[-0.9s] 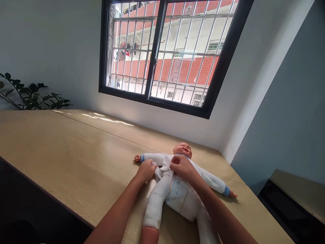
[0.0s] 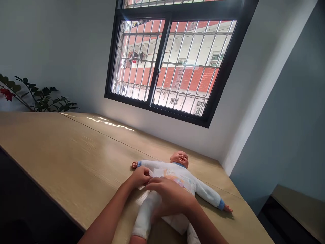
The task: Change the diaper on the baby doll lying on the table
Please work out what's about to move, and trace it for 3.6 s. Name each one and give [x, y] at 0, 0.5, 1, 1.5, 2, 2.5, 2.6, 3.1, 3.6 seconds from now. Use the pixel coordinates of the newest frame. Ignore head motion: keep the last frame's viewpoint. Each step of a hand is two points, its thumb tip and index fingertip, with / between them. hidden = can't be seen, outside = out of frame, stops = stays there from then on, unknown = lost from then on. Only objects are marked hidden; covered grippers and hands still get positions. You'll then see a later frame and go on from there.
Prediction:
white disposable diaper: [174, 200] [170, 193] [174, 199] [173, 206] [174, 200] [175, 199] [176, 199] [179, 198] [180, 199]
left hand: [151, 179]/[149, 179] [149, 178]/[150, 175] [152, 178]/[153, 177] [152, 177]/[152, 175] [154, 170]/[147, 176] [154, 174]/[157, 175] [154, 180]/[160, 174] [158, 178]/[162, 178] [165, 190]/[165, 185]
right hand: [153, 206]/[145, 191] [174, 187]/[168, 182] unknown

